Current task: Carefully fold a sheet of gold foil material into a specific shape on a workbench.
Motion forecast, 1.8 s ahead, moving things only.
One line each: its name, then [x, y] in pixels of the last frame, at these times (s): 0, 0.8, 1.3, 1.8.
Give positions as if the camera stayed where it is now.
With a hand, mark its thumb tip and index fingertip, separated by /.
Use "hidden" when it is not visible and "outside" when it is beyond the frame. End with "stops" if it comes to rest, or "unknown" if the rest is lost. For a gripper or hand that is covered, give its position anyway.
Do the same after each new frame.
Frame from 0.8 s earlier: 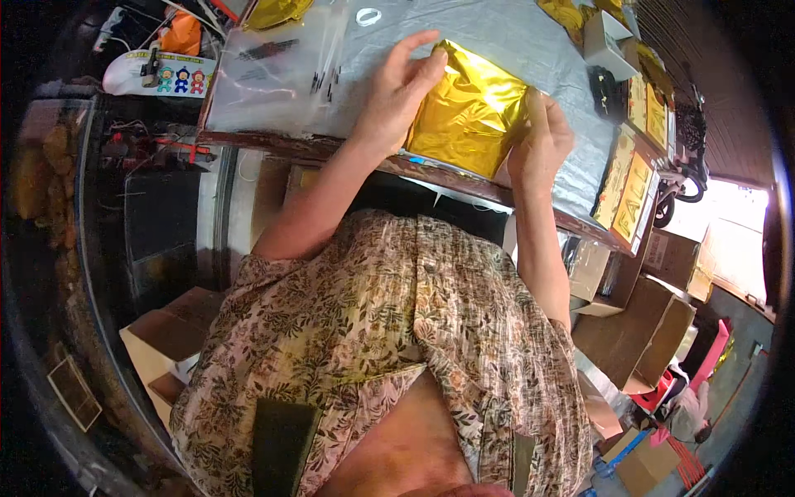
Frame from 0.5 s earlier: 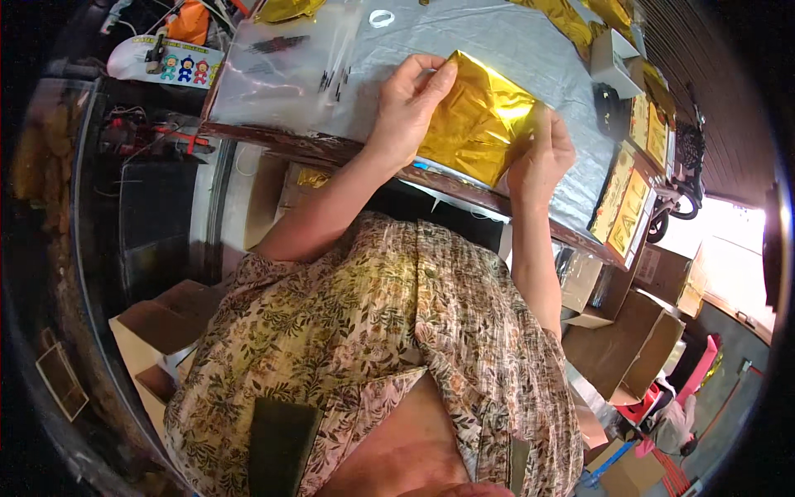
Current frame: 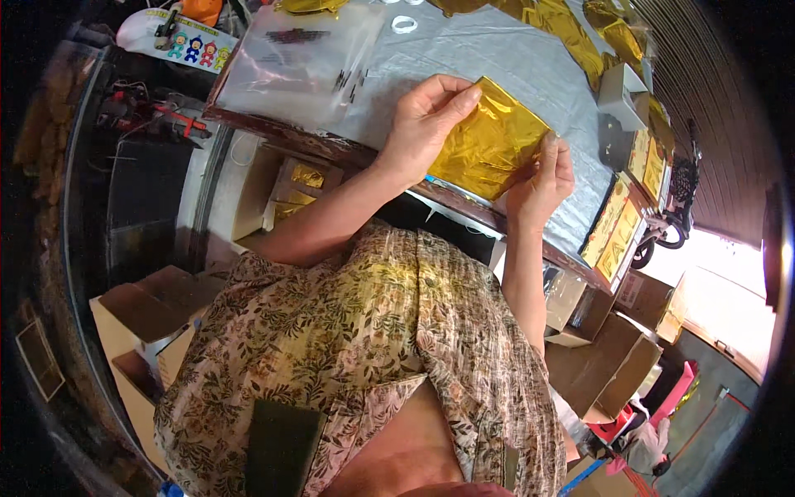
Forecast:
folded gold foil sheet: [488, 139] [477, 142] [479, 110] [539, 145]
left hand: [473, 94]/[476, 93] [458, 91]/[467, 89] [447, 56]/[458, 62] [527, 85]/[532, 90]
right hand: [551, 137]/[540, 140] [542, 130]/[529, 130] [510, 144]/[501, 143] [569, 166]/[560, 161]

